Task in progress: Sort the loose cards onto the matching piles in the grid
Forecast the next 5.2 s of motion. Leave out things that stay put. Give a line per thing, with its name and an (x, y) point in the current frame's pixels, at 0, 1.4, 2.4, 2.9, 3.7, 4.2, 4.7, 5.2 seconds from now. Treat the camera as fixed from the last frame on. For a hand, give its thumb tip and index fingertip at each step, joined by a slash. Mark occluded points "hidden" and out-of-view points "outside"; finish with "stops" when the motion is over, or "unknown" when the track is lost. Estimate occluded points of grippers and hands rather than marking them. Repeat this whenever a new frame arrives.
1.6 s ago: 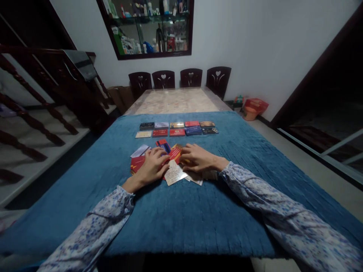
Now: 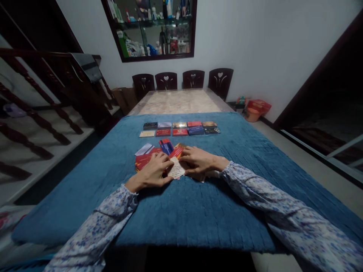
cream card with gold lettering: (176, 168) (176, 164) (176, 155) (177, 154) (176, 155) (175, 155) stops
left hand: (173, 177)/(173, 170) (168, 171)/(172, 170) (167, 160)/(171, 161) (167, 159)/(171, 160) (169, 157)/(171, 156) (167, 157)/(171, 150) (168, 158)/(171, 149) (166, 158)/(170, 146)
right hand: (184, 173)/(179, 164) (187, 163)/(180, 162) (180, 153)/(179, 154) (181, 156)/(177, 156) (181, 153)/(178, 151) (183, 155)/(178, 150) (183, 156)/(177, 148) (185, 156)/(179, 146)

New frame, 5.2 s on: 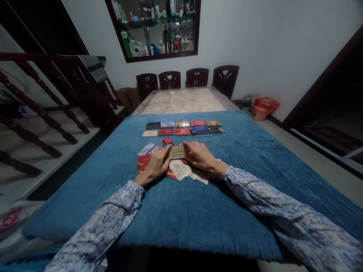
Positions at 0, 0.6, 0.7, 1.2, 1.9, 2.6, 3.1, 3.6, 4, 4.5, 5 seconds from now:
cream card with gold lettering: (178, 152) (177, 152) (178, 152) (177, 152) (166, 147) (153, 140) (149, 135) stops
left hand: (169, 158)/(173, 146) (169, 160)/(172, 147) (169, 160)/(172, 147) (169, 160)/(173, 149) (158, 154)/(162, 144) (146, 147)/(150, 138) (143, 141)/(148, 134) stops
right hand: (188, 156)/(182, 146) (187, 158)/(182, 146) (187, 158)/(182, 146) (186, 158)/(183, 147) (175, 154)/(174, 145) (161, 147)/(161, 139) (156, 141)/(158, 136) (157, 139)/(159, 135) stops

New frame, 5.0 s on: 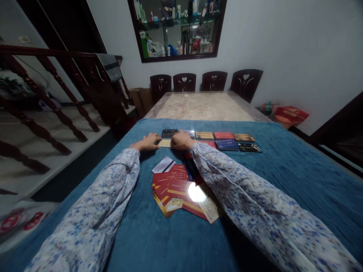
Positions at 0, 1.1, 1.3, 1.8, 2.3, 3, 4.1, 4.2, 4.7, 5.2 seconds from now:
lavender card: (163, 165) (163, 165) (163, 165) (164, 164) (163, 164) (164, 162) (161, 160) (162, 159) stops
left hand: (159, 147)/(164, 142) (159, 154)/(156, 156) (161, 157)/(156, 160) (165, 164)/(159, 164) (163, 162)/(160, 162) (168, 166)/(163, 164) (153, 163)/(158, 163) (153, 161)/(157, 161) (154, 159)/(155, 153) (154, 161)/(156, 153)
right hand: (173, 147)/(172, 144) (171, 150)/(171, 146) (171, 154)/(172, 150) (170, 164)/(171, 160) (172, 165)/(167, 160) (172, 162)/(167, 157) (170, 154)/(170, 156) (171, 154)/(169, 155) (173, 153)/(167, 150) (174, 157)/(167, 149)

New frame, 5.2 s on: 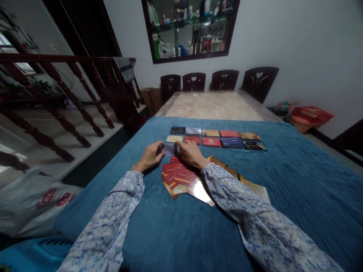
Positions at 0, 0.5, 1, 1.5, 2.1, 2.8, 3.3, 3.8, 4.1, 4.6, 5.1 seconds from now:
lavender card: (170, 149) (170, 148) (171, 148) (171, 148) (172, 148) (179, 144) (189, 136) (194, 131) stops
left hand: (164, 154)/(165, 147) (164, 155)/(166, 145) (165, 156)/(166, 144) (166, 156)/(167, 145) (166, 154)/(168, 147) (172, 150)/(175, 143) (181, 141)/(184, 135) (187, 136)/(188, 132) stops
right hand: (181, 152)/(175, 144) (180, 152)/(176, 144) (180, 155)/(177, 145) (181, 155)/(178, 147) (181, 155)/(180, 148) (188, 150)/(187, 143) (196, 142)/(196, 137) (200, 137)/(200, 131) stops

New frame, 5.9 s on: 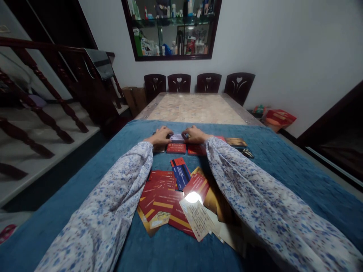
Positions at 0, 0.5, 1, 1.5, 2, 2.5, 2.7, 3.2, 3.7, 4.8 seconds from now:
cream card with gold lettering: (196, 218) (196, 218) (196, 218) (196, 218) (196, 218) (196, 218) (196, 218) (198, 219) (194, 215) (188, 208)
left hand: (170, 141)/(173, 136) (170, 141)/(174, 137) (169, 141)/(173, 140) (168, 149)/(172, 150) (171, 162)/(175, 164) (180, 181)/(184, 183) (185, 190)/(189, 191) (186, 203)/(196, 201) (180, 207)/(191, 203) (176, 209)/(180, 202)
right hand: (185, 142)/(182, 136) (185, 142)/(182, 137) (186, 140)/(182, 134) (191, 144)/(189, 145) (195, 158)/(194, 160) (200, 176)/(199, 178) (202, 180)/(201, 182) (200, 195)/(202, 196) (197, 207)/(197, 201) (191, 213)/(192, 203)

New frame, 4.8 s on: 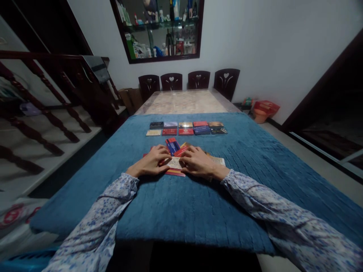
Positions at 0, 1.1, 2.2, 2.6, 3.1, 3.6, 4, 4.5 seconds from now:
cream card with gold lettering: (176, 162) (176, 156) (174, 151) (173, 149) (173, 149) (174, 149) (171, 148) (163, 144)
left hand: (170, 166)/(173, 164) (168, 156)/(169, 160) (164, 152)/(169, 147) (164, 152)/(170, 145) (166, 156)/(171, 142) (166, 156)/(171, 143) (165, 154)/(169, 144) (157, 149)/(161, 141)
right hand: (180, 170)/(182, 165) (182, 155)/(180, 156) (184, 153)/(178, 145) (183, 153)/(178, 144) (184, 153)/(179, 143) (184, 153)/(179, 144) (180, 153)/(179, 147) (171, 151)/(172, 143)

